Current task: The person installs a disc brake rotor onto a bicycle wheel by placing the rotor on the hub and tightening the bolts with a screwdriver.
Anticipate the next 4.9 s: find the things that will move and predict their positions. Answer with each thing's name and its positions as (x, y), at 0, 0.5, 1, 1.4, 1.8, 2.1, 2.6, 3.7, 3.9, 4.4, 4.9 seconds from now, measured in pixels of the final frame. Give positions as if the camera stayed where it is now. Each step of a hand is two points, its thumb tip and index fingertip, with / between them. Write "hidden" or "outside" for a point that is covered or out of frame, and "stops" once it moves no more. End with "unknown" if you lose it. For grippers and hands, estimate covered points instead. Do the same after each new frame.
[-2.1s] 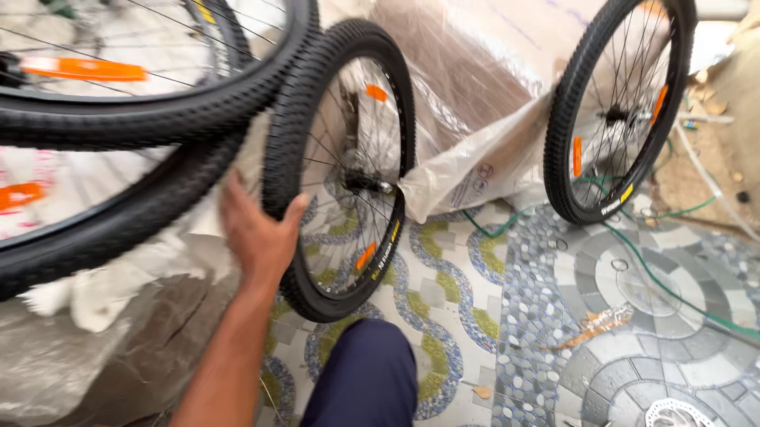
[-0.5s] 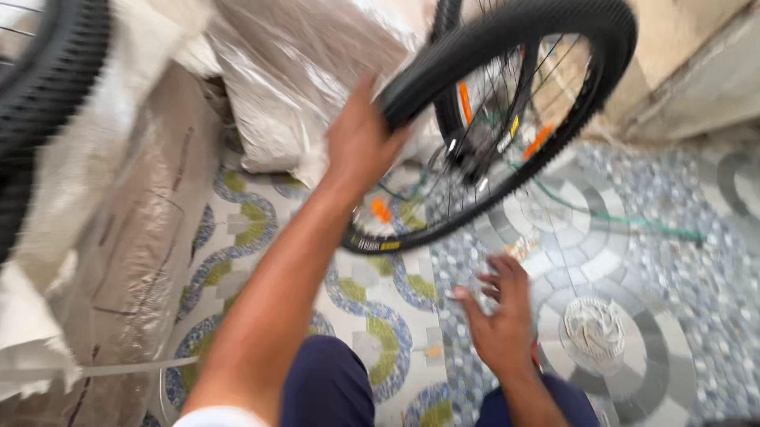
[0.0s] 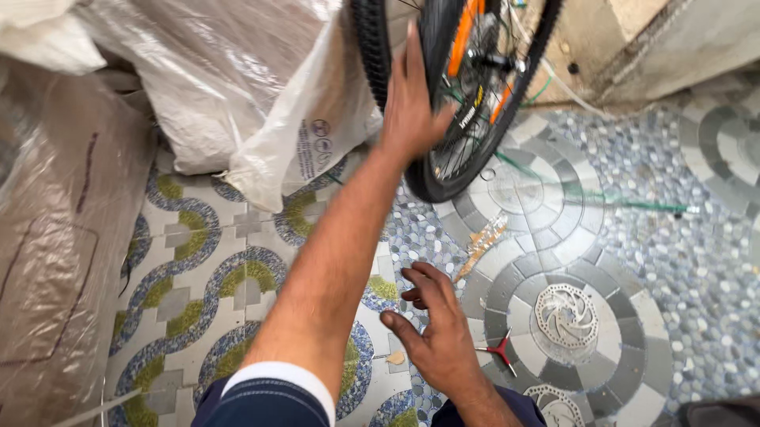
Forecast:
black bicycle wheel with orange reflectors: (475, 59) (488, 30) (518, 146) stops
black bicycle wheel with orange reflectors: outside outside outside outside outside outside (156, 125) (370, 323) (377, 331) (372, 319) (389, 339)
silver disc brake rotor: (566, 316) (566, 316) (566, 316) (566, 316) (566, 316) (566, 316) (566, 316) (566, 316) (566, 316) (598, 300) (606, 319)
left hand: (443, 103)/(402, 33) (444, 60)/outside (288, 295)/(266, 240) outside outside outside outside (269, 396)/(266, 402) (290, 413)/(283, 420) (318, 409)/(296, 421) (305, 408)/(263, 400)
right hand: (388, 313)/(410, 268) (375, 320)/(389, 271) (347, 363)/(358, 312) (393, 332)/(402, 293) (400, 315)/(409, 283) (406, 329)/(413, 296) (370, 280)/(348, 274) (627, 267)/(643, 251) (619, 311)/(638, 307) (585, 328)/(628, 316) (590, 343)/(636, 341)

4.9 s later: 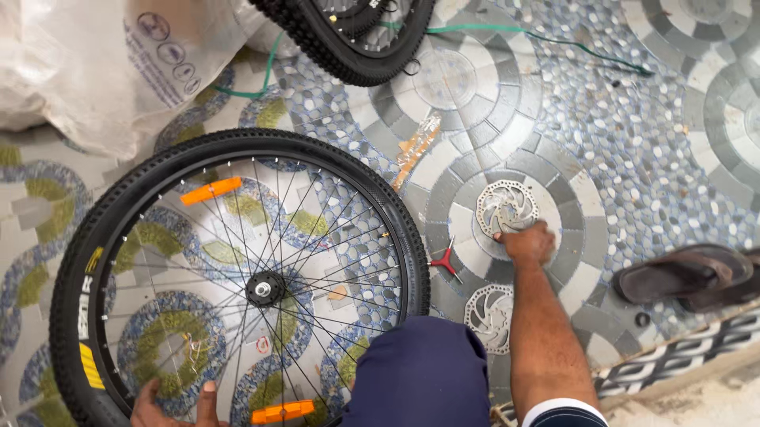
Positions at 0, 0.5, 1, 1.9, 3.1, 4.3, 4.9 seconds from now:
silver disc brake rotor: (507, 210) (505, 220) (545, 244) (342, 328) (263, 308) (322, 304) (315, 301)
left hand: (204, 381)/(152, 386) (222, 388)/(182, 379) (229, 384)/(197, 369) (330, 337)/(339, 306) (255, 333)/(244, 326) (310, 317)/(297, 317) (312, 321)/(295, 318)
right hand: (494, 235)/(535, 223) (483, 245)/(511, 219) (522, 246)/(565, 231) (360, 310)/(337, 291) (502, 353)/(506, 347) unknown

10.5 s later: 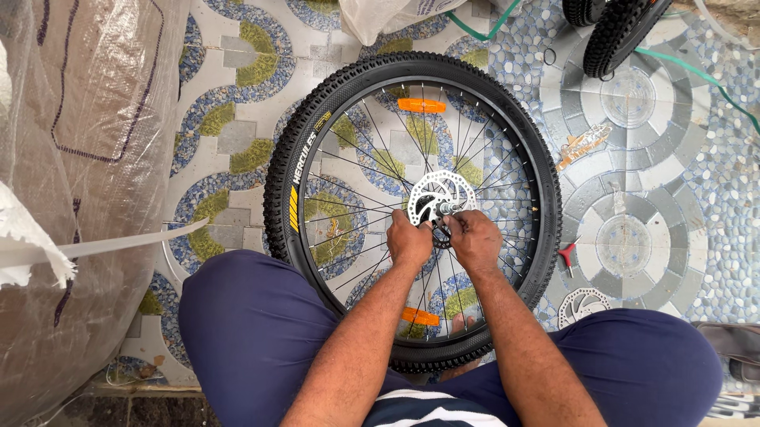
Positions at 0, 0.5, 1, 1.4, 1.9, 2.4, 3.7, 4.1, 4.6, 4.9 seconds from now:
left hand: (427, 226)/(408, 220) (428, 225)/(409, 220) (417, 208)/(398, 202) (411, 205)/(403, 186) (412, 207)/(401, 181) (413, 202)/(395, 181) (443, 259)/(435, 244) (490, 260)/(525, 281) (386, 184)/(395, 204) (401, 199)/(388, 198)
right hand: (448, 218)/(455, 220) (448, 218)/(460, 220) (451, 218)/(456, 220) (445, 216)/(453, 217) (445, 216)/(452, 218) (495, 214)/(507, 206) (570, 341)/(568, 339) (523, 316)/(519, 295) (445, 190)/(443, 182) (435, 186)/(434, 179)

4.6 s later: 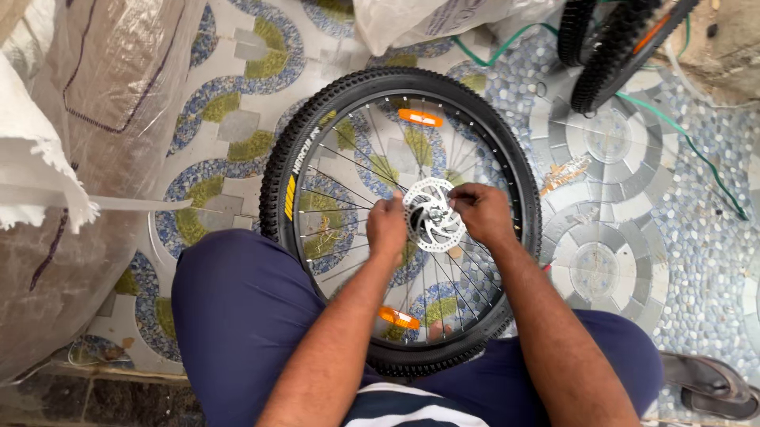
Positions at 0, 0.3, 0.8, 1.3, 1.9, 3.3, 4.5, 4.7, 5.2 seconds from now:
left hand: (395, 191)/(400, 211) (406, 207)/(392, 206) (409, 212)/(395, 205) (407, 212)/(395, 206) (408, 212)/(395, 205) (388, 183)/(417, 187) (387, 180)/(398, 190) stops
right hand: (452, 202)/(451, 194) (438, 200)/(437, 193) (429, 204)/(435, 199) (430, 204)/(438, 202) (430, 197)/(443, 206) (422, 196)/(420, 190) (425, 213)/(423, 204) stops

